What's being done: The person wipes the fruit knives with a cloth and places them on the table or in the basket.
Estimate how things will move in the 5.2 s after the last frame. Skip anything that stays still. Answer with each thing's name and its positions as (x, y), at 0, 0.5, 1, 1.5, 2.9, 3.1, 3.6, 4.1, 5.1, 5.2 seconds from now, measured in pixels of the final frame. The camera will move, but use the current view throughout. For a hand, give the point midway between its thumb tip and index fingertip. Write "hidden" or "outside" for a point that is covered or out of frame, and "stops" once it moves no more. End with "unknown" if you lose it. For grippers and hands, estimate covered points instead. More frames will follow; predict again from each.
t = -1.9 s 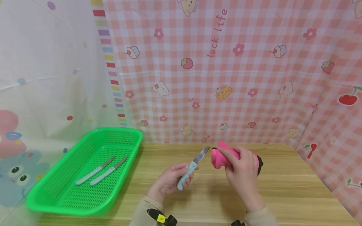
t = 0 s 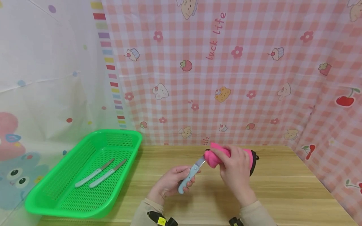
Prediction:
fruit knife with light blue handle: (195, 169) (194, 170) (193, 169) (194, 169) (194, 173) (194, 173) (191, 169) (191, 168) (191, 160) (191, 160)
pink and black knife sharpener: (230, 158) (233, 159) (238, 161) (227, 164) (231, 162) (234, 162) (239, 165) stops
left hand: (194, 168) (194, 168) (193, 167) (194, 168) (194, 171) (194, 170) (190, 168) (191, 167) (188, 160) (188, 159)
right hand: (215, 153) (217, 152) (222, 153) (212, 159) (216, 155) (218, 155) (223, 156) stops

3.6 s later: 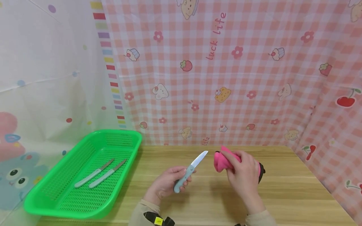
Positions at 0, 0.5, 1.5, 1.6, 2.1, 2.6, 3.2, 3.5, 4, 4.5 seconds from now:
fruit knife with light blue handle: (191, 169) (191, 169) (191, 160) (191, 160) (192, 163) stops
pink and black knife sharpener: (239, 165) (240, 165) (240, 164) (239, 164) (224, 165) (221, 167) (233, 165) (237, 165) (239, 165) (234, 165)
left hand: (190, 169) (191, 167) (188, 160) (188, 159) (189, 161) (191, 162) (190, 163) stops
right hand: (223, 157) (224, 156) (224, 156) (223, 156) (210, 160) (206, 161) (218, 157) (221, 157) (223, 156) (218, 159)

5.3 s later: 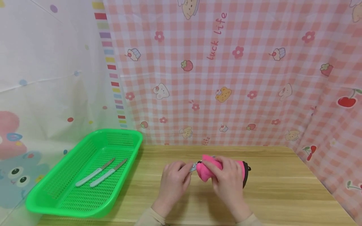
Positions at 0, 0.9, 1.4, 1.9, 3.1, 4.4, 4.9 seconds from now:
fruit knife with light blue handle: (193, 168) (194, 168) (192, 167) (193, 167) (195, 171) (183, 165) (160, 155)
pink and black knife sharpener: (223, 171) (238, 168) (239, 166) (230, 167) (228, 171) (244, 170) (249, 172)
left hand: (191, 165) (190, 165) (189, 164) (190, 165) (193, 168) (180, 163) (158, 153)
right hand: (207, 164) (222, 159) (223, 158) (214, 161) (212, 163) (227, 161) (232, 163)

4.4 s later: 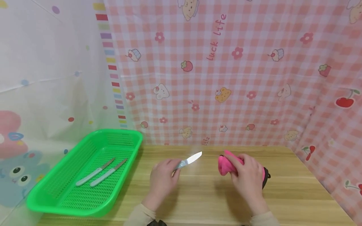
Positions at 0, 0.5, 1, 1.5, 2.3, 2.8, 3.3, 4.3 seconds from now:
fruit knife with light blue handle: (183, 164) (160, 154) (127, 136) (107, 142) hidden hidden (88, 171) (88, 171)
pink and black knife sharpener: (243, 169) (248, 172) (253, 173) (256, 175) (260, 177) (252, 176) (242, 176) (225, 183)
left hand: (180, 163) (158, 153) (129, 136) (109, 142) unknown
right hand: (226, 161) (231, 163) (235, 164) (237, 165) (241, 167) (235, 166) (224, 168) (208, 179)

